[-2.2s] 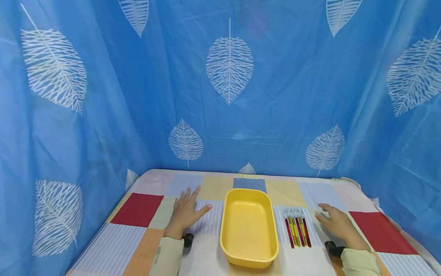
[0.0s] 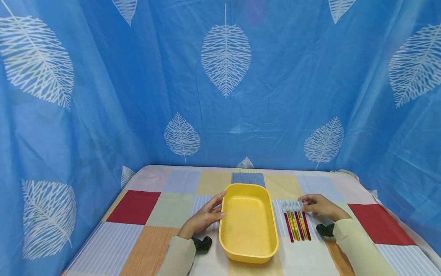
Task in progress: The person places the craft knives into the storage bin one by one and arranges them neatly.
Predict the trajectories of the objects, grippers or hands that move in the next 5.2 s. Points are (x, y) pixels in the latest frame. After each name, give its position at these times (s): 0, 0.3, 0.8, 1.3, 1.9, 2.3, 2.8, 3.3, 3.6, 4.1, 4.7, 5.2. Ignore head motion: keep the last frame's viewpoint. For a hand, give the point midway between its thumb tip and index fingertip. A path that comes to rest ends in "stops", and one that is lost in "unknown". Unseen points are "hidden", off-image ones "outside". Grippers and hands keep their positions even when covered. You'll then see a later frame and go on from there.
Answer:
red craft knife: (306, 222) (307, 220) (308, 218) (310, 218) (302, 217) (294, 216) (282, 214) (269, 213) (262, 212) (250, 210) (240, 209) (234, 211)
right hand: (303, 205) (305, 204) (308, 201) (307, 199) (297, 198) (288, 196) (277, 193) (265, 193) (258, 192) (248, 192) (240, 192) (234, 196)

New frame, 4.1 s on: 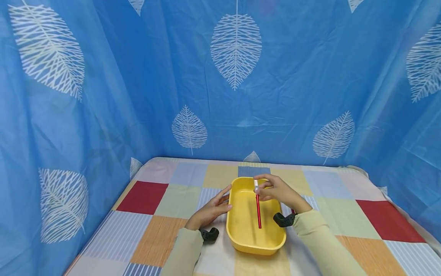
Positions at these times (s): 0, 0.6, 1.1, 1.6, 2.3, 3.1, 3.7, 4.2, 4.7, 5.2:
red craft knife: (258, 204) (247, 203) (241, 205) (240, 208) (236, 213) stops
right hand: (256, 186) (247, 186) (241, 190) (241, 195) (237, 199) (239, 199) (244, 196) (251, 191) (264, 189) (281, 186)

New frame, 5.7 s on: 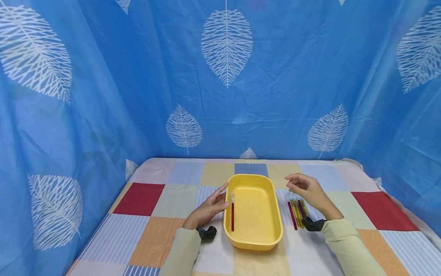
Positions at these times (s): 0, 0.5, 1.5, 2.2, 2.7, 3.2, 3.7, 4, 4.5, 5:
gold craft knife: (305, 209) (305, 209) (305, 209) (305, 209) (305, 209) (308, 208) (309, 205) (308, 203) (304, 202) (295, 201)
right hand: (289, 183) (300, 183) (306, 190) (304, 193) (304, 194) (308, 191) (309, 188) (307, 187) (300, 185) (291, 182)

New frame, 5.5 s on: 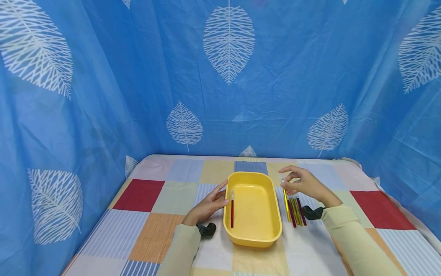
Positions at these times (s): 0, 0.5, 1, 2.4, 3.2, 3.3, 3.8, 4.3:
gold craft knife: (285, 198) (274, 198) (265, 198) (244, 201) (238, 207) (237, 208) stops
right hand: (281, 179) (271, 179) (262, 179) (243, 185) (237, 193) stops

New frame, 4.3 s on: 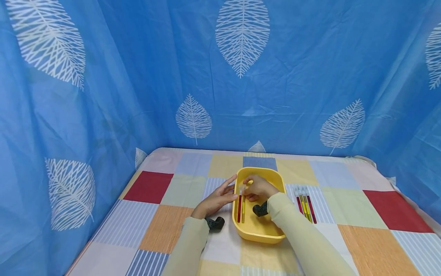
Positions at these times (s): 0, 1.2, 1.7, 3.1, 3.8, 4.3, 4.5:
right hand: (244, 191) (249, 183) (256, 179) (300, 175) (311, 187) (312, 194) (312, 195)

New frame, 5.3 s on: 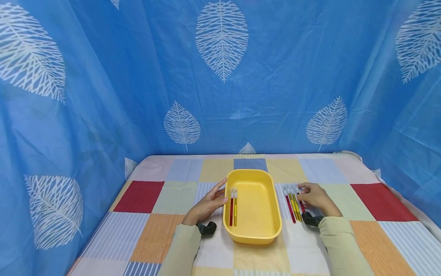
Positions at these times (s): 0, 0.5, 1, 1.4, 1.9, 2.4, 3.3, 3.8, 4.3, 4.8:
red craft knife: (301, 202) (301, 200) (296, 196) (292, 192) (286, 188) (278, 191) (256, 195) (247, 197) (243, 201) (241, 205)
right hand: (301, 192) (301, 188) (297, 184) (293, 180) (286, 176) (278, 177) (256, 183) (247, 186) (243, 190) (241, 195)

